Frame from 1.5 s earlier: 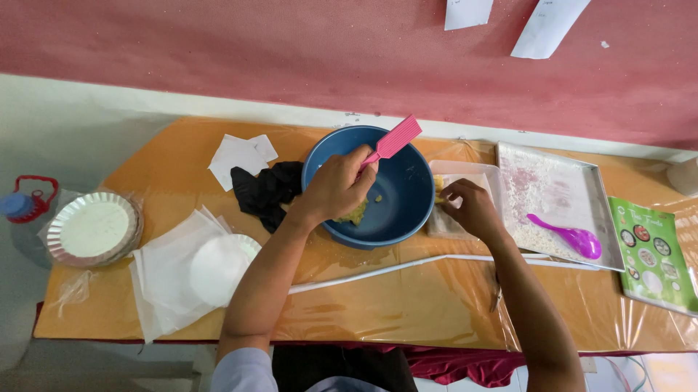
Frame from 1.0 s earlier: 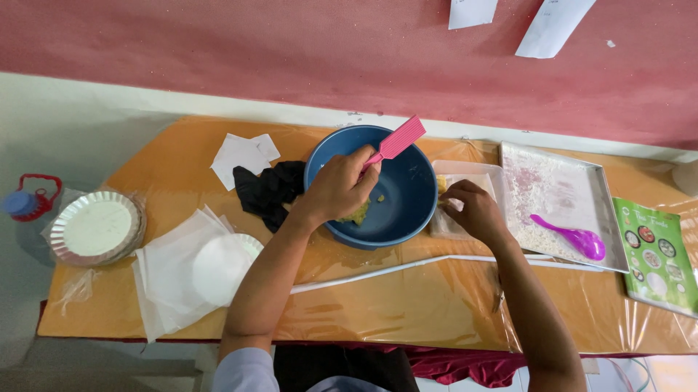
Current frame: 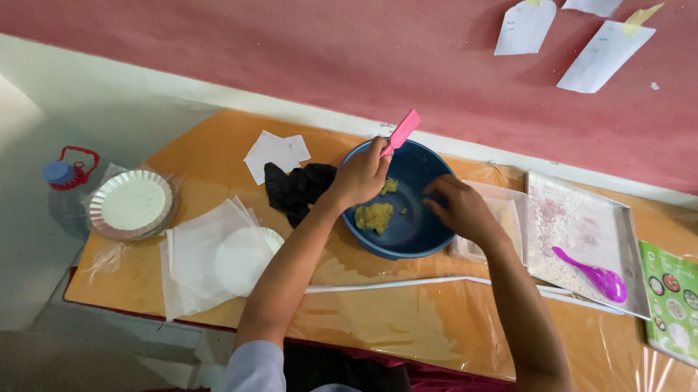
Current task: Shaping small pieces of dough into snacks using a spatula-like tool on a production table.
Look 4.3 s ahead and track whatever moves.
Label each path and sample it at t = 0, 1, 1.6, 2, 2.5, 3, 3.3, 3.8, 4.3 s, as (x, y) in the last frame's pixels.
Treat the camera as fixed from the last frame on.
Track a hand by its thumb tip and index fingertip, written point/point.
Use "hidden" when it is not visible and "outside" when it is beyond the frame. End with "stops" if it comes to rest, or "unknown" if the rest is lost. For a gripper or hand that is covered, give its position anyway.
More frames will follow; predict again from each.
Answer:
pink ridged plastic paddle: (402, 132) (380, 123) (393, 133) (390, 128) (387, 124) (381, 122) (376, 121) (372, 119) (377, 124)
yellow dough piece: (389, 186) (420, 151) (412, 165) (412, 163) (416, 164) (417, 164) (419, 163) (424, 160) (428, 158)
left hand: (386, 156)/(388, 153) (396, 160)/(379, 159) (415, 171)/(388, 166) (414, 166)/(387, 162) (410, 164)/(385, 161) (408, 165)/(380, 160) (406, 163)/(378, 159) (406, 159)/(377, 157) (397, 159)/(375, 160)
right hand: (426, 202)/(426, 192) (419, 159)/(429, 137) (413, 172)/(422, 157) (407, 174)/(411, 156) (413, 173)/(418, 165) (418, 169)/(424, 165) (421, 166)/(426, 165) (427, 163)/(434, 162) (427, 162)/(432, 158)

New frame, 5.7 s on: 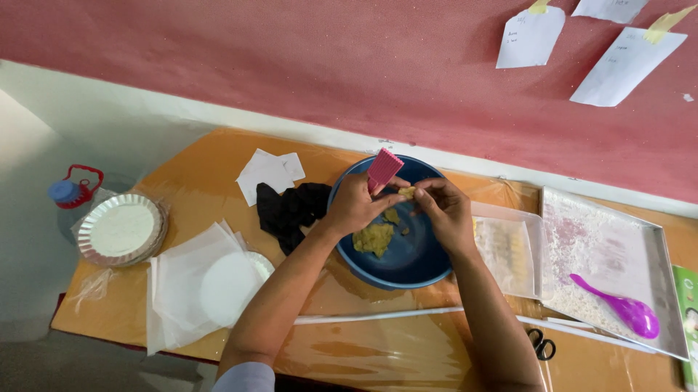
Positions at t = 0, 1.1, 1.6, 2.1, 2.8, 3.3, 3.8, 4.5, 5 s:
pink ridged plastic paddle: (384, 169) (364, 147) (369, 150) (374, 152) (403, 176) (410, 184) (414, 179) (427, 184) (433, 187)
yellow dough piece: (407, 193) (407, 193) (405, 199) (431, 182) (422, 184) (419, 195) (410, 190) (425, 192) (430, 193)
left hand: (400, 198)/(400, 185) (395, 186)/(371, 192) (398, 191)/(366, 194) (391, 180)/(367, 193) (394, 201)/(387, 204) (389, 197)/(392, 206) (396, 194)/(398, 207) (408, 202)/(413, 205) (413, 206)/(411, 217)
right hand: (416, 192)/(418, 186) (417, 193)/(408, 184) (404, 207)/(411, 185) (431, 187)/(460, 152) (419, 192)/(425, 178) (408, 197)/(418, 187) (407, 193)/(412, 182) (417, 193)/(448, 169) (429, 192)/(431, 188)

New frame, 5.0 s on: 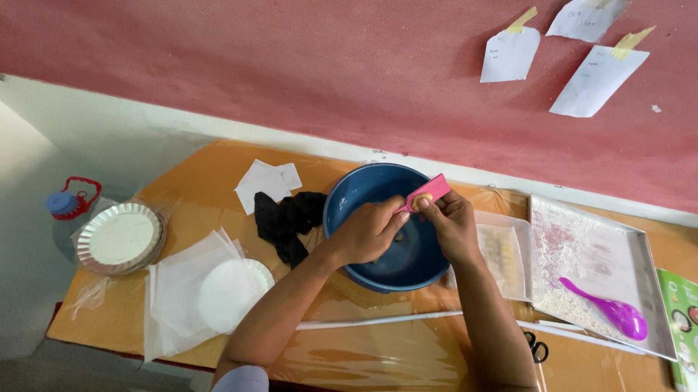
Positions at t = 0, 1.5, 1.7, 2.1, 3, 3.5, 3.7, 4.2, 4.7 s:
pink ridged plastic paddle: (425, 194) (428, 204) (428, 203) (430, 205) (427, 200) (414, 190) (397, 192) stops
yellow dough piece: (423, 200) (423, 212) (425, 209) (428, 212) (422, 207) (413, 196) (401, 199) stops
left hand: (407, 211)/(405, 223) (415, 224)/(408, 240) (411, 224)/(405, 240) (417, 225)/(410, 242) (411, 224)/(406, 229) (398, 199)/(388, 195) (405, 202)/(392, 179) (406, 201)/(394, 187) (407, 198)/(397, 193)
right hand: (422, 199)/(423, 196) (432, 205)/(414, 225) (415, 207)/(410, 225) (416, 211)/(411, 227) (419, 210)/(411, 219) (402, 203)/(406, 199) (391, 212)/(392, 206) (396, 215)/(392, 207) (400, 214)/(396, 206)

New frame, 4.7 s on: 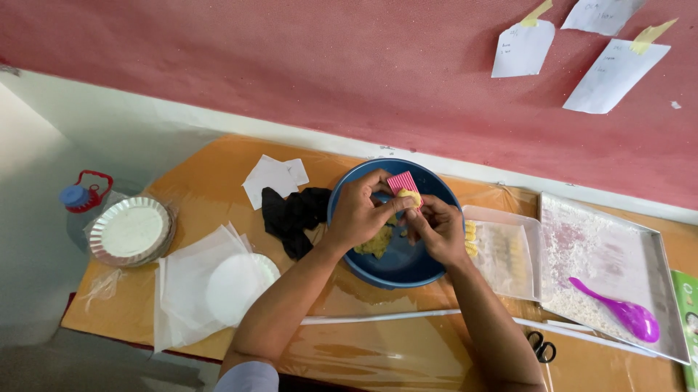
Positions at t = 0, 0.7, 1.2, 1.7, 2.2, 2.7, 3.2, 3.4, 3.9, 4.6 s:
right hand: (408, 211)/(403, 202) (411, 206)/(412, 218) (416, 202)/(412, 215) (421, 202)/(405, 218) (437, 194)/(416, 222) (430, 189)/(423, 226) (424, 196)/(410, 229) (410, 209)/(408, 230) (412, 202)/(410, 229) (411, 202)/(411, 233)

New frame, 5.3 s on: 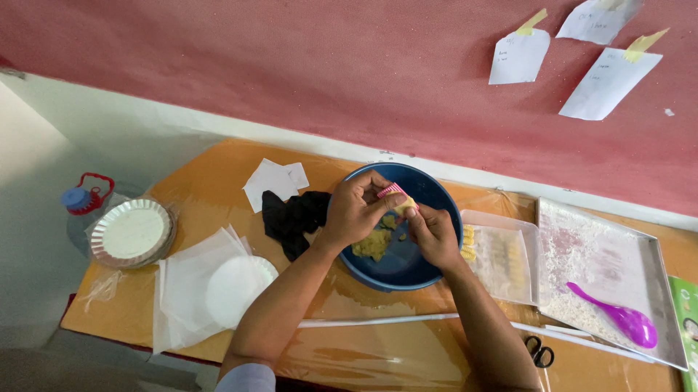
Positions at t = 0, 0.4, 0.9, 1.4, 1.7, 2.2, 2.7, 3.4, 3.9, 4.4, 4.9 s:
yellow dough piece: (404, 204) (401, 197) (400, 204) (402, 204) (405, 193) (406, 195) (407, 195) (403, 193) (399, 187) (397, 186) (391, 188)
left hand: (409, 198)/(398, 193) (409, 205)/(399, 191) (399, 192)/(391, 193) (398, 189)/(394, 192) (408, 198)/(401, 187) (403, 187)/(403, 193) (408, 190)/(406, 192) (404, 191)/(402, 189) (401, 186)/(402, 187) stops
right hand: (409, 208)/(408, 236) (410, 206)/(407, 237) (407, 208)/(403, 235) (411, 209)/(403, 233) (417, 202)/(408, 229) (419, 202)/(407, 226) (418, 201)/(409, 228) (416, 205)/(403, 226) (414, 207)/(402, 218) (414, 209)/(401, 216) (409, 211)/(395, 219)

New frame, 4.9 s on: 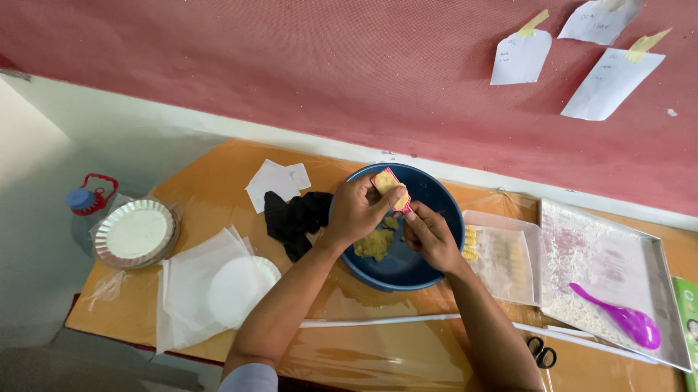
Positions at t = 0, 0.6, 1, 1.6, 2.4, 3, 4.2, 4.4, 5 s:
pink ridged plastic paddle: (393, 192) (395, 190) (395, 188) (396, 187) (392, 187) (392, 191) (399, 192) (422, 180) (382, 170)
yellow dough piece: (392, 189) (393, 187) (392, 185) (393, 184) (385, 185) (385, 189) (394, 190) (423, 172) (381, 161)
left hand: (403, 186)/(394, 198) (407, 192)/(395, 197) (409, 196)/(397, 189) (409, 198)/(395, 186) (403, 188)/(391, 168) (399, 179)/(391, 177) (394, 187)/(388, 159) (406, 198)/(406, 178) (384, 184)/(390, 184)
right hand: (410, 213)/(396, 220) (412, 210)/(395, 217) (411, 210)/(398, 219) (407, 213)/(396, 220) (406, 214)/(400, 209) (408, 215)/(398, 216) (415, 214)/(401, 216) (419, 208)/(407, 208) (422, 203)/(418, 196)

